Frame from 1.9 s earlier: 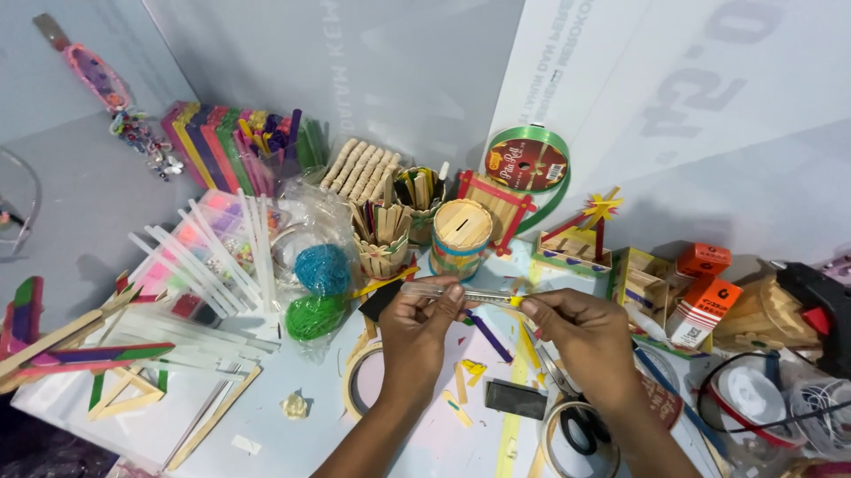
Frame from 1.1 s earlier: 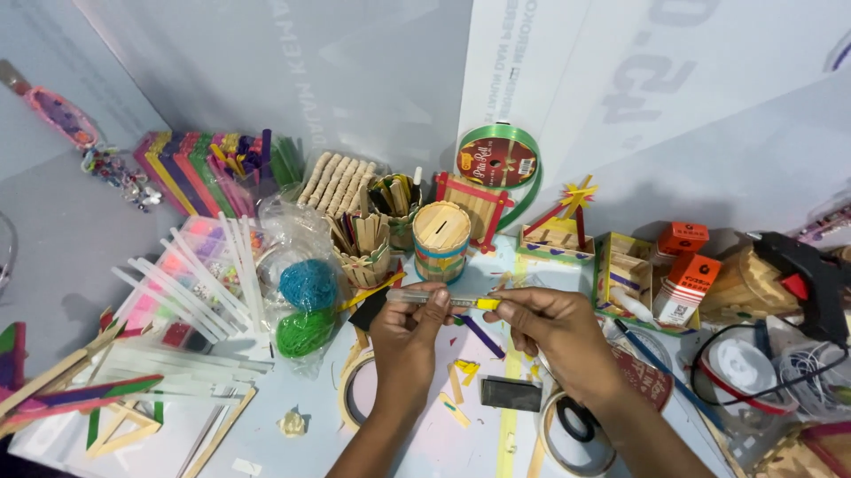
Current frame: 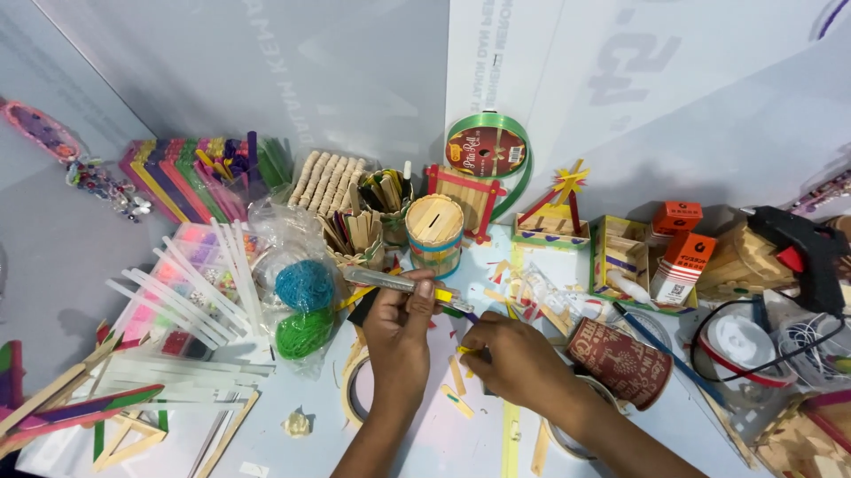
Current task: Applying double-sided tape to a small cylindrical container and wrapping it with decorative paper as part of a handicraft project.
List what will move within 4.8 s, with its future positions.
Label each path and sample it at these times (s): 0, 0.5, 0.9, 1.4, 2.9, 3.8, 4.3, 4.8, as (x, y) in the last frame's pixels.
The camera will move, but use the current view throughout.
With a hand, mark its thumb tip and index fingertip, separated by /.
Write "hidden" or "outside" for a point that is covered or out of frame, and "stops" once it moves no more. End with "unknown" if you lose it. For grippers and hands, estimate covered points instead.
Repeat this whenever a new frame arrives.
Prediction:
clear and yellow utility knife: (402, 284) (403, 283) (409, 288) (412, 290) (433, 301) (477, 325) (531, 354) (576, 319)
small yellow knife end cap: (465, 352) (493, 301) (478, 299) (473, 302) (487, 316) hidden hidden hidden
left hand: (425, 284)/(431, 274) (427, 284)/(433, 273) (434, 287)/(438, 277) (432, 287)/(435, 274) (446, 298)/(456, 299) (456, 297)/(472, 299) (520, 340)/(520, 358) (435, 285)/(455, 281)
right hand: (467, 360)/(470, 354) (489, 312)/(492, 302) (490, 305)/(479, 294) (489, 306)/(475, 298) (494, 319)/(485, 312) (499, 345)/(485, 351) (548, 376)/(532, 353) (586, 340)/(564, 339)

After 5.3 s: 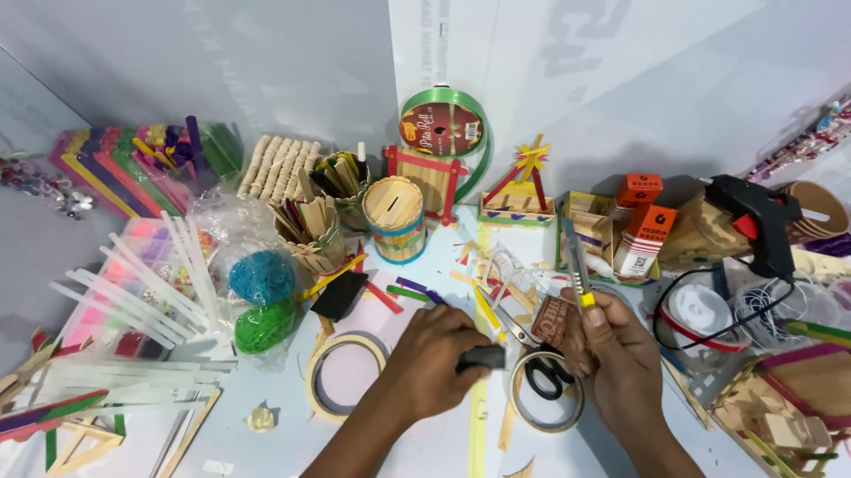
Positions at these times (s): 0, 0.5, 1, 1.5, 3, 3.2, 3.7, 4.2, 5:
clear and yellow utility knife: (584, 287) (637, 280) (598, 293) (548, 308) (537, 318) (531, 322) (509, 333) (502, 341) (497, 349)
red printed paper cup: (564, 329) (586, 330) (547, 306) (475, 261) (442, 260) (441, 259) (433, 250) (411, 235) (355, 231)
flat black rectangular case: (481, 358) (467, 335) (467, 335) (467, 335) (467, 335) (467, 335) (467, 335) (467, 335) (452, 337)
black-handled scissors: (535, 355) (535, 355) (535, 355) (535, 355) (524, 309) (525, 308) (554, 336) stops
roll of tape: (547, 392) (547, 392) (547, 392) (547, 392) (570, 358) (568, 352) (578, 353) stops
left hand: (487, 372)/(492, 347) (530, 361)/(566, 295) (520, 337)/(526, 280) (466, 301)/(450, 260) (441, 292)/(422, 261) (441, 295)/(420, 258) (436, 291)/(413, 250) (422, 293)/(407, 245) (397, 286)/(371, 241)
right hand: (591, 313)/(568, 291) (628, 306)/(617, 279) (591, 321)/(584, 293) (551, 324)/(537, 306) (542, 325)/(531, 323) (535, 328)/(527, 328) (510, 352)/(512, 318) (502, 353)/(506, 326) (469, 355)/(472, 331)

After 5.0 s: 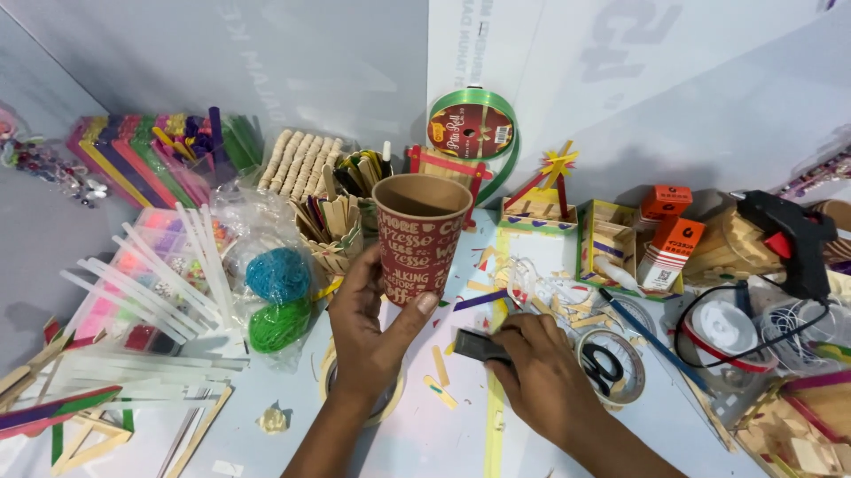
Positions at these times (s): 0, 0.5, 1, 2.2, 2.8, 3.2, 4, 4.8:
clear and yellow utility knife: (539, 371) (526, 386) stops
red printed paper cup: (419, 240) (423, 242) (433, 246) (465, 260) (474, 273) (471, 273) (458, 277) (472, 291)
flat black rectangular case: (480, 347) (557, 283) (540, 236) (551, 245) stops
white strip of tape: hidden hidden hidden (509, 313) (488, 309) (440, 308) (436, 289) (446, 304)
left hand: (431, 293)/(404, 245) (436, 296)/(405, 244) (445, 297)/(416, 246) (465, 299)/(453, 247) (479, 317)/(463, 261) (451, 282)/(462, 270) (427, 271)/(443, 271) (436, 284)/(457, 273)
right hand: (490, 364)/(494, 340) (564, 305)/(573, 292) (549, 247)/(546, 222) (526, 307)/(512, 306) (481, 305)/(499, 323) (472, 304)/(491, 326) (467, 315)/(474, 328) (489, 310)/(488, 323)

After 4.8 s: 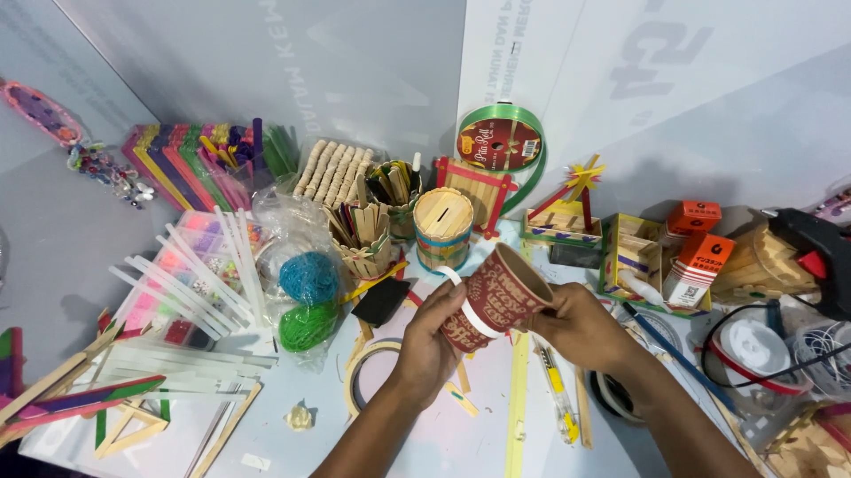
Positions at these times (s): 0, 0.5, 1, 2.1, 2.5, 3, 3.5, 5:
red printed paper cup: (495, 297) (532, 349) (533, 347) (513, 306) (505, 310) (505, 314) (500, 323) (494, 313)
white strip of tape: (469, 309) (507, 339) (521, 339) (489, 308) (483, 312) (483, 318) (482, 323) (475, 315)
left hand: (461, 290)/(481, 280) (514, 343)/(509, 324) (522, 354)/(511, 315) (494, 307)/(487, 283) (487, 302)/(482, 287) (485, 300)/(487, 297) (477, 298)/(479, 303) (478, 291)/(480, 287)
right hand: (511, 317)/(509, 330) (524, 300)/(504, 297) (518, 298)/(490, 301) (504, 339)/(505, 269) (495, 339)/(499, 277) (494, 340)/(497, 281) (496, 328)/(491, 285) (482, 346)/(491, 281)

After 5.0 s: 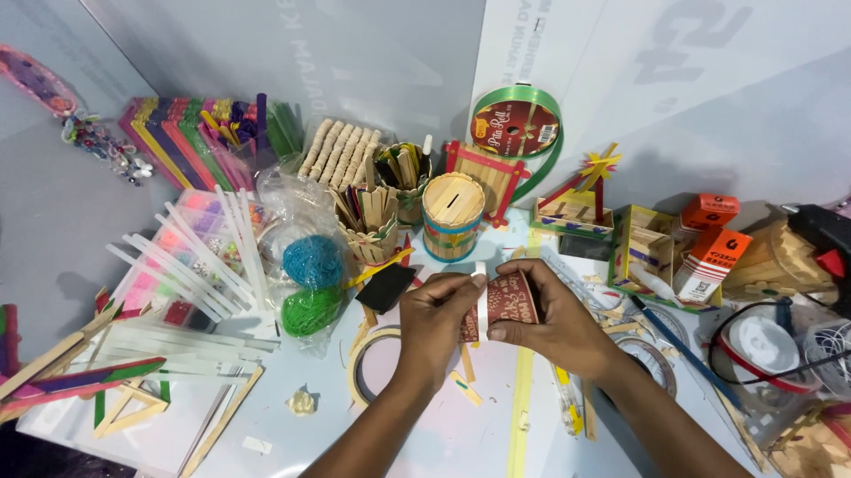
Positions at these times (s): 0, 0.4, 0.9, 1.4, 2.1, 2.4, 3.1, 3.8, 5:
red printed paper cup: (503, 304) (502, 306) (502, 306) (492, 303) (492, 305) (493, 306) (491, 300) (487, 295) (514, 320)
white strip of tape: (483, 305) (480, 304) (481, 305) (470, 300) (474, 298) (474, 298) (467, 296) (461, 294) (490, 312)
left hand: (488, 281)/(489, 277) (483, 278)/(486, 276) (487, 278)/(489, 274) (476, 266)/(476, 265) (475, 269)/(481, 276) (475, 272)/(483, 279) (464, 267)/(474, 271) (450, 261)/(462, 265) (481, 281)/(491, 287)
right hand: (490, 338)/(500, 272) (493, 335)/(501, 273) (484, 349)/(500, 258) (473, 348)/(503, 248) (474, 349)/(497, 255) (478, 343)/(495, 263) (482, 341)/(497, 257) (479, 344)/(493, 264) (484, 271)/(474, 259)

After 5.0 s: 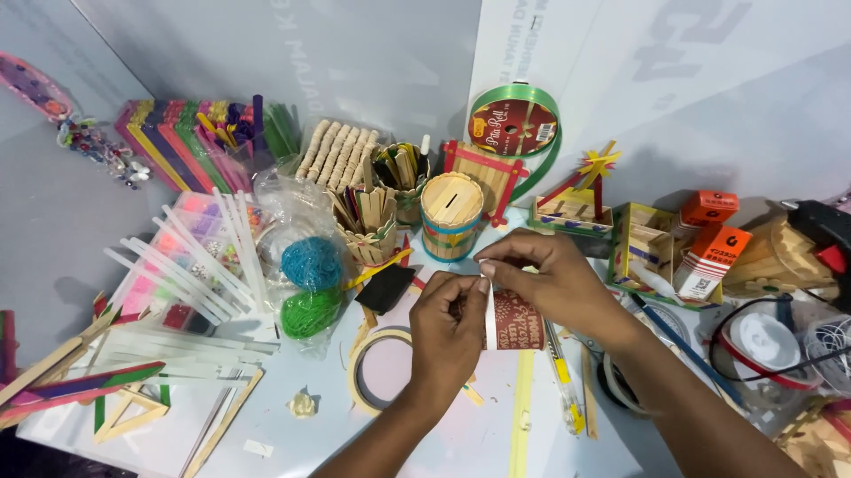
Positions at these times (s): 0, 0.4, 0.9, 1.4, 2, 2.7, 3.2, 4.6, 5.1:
red printed paper cup: (513, 320) (515, 321) (516, 324) (512, 329) (511, 334) (518, 338) (517, 337) (501, 318) (496, 309)
white strip of tape: (489, 312) (495, 315) (498, 317) (496, 321) (497, 327) (502, 332) (504, 328) (490, 313) (485, 306)
left hand: (480, 281)/(490, 287) (484, 282)/(492, 290) (484, 284)/(494, 290) (482, 289)/(496, 301) (479, 286)/(494, 287) (495, 285)/(503, 291) (494, 294)/(498, 278) (486, 290)/(488, 287) (481, 280)/(483, 282)
right hand: (483, 271)/(472, 259) (499, 305)/(491, 283) (498, 307)/(496, 295) (496, 308)/(494, 301) (495, 311)/(494, 307) (495, 314)/(501, 306) (499, 307)/(502, 294) (502, 276)/(499, 252) (498, 282)/(490, 246)

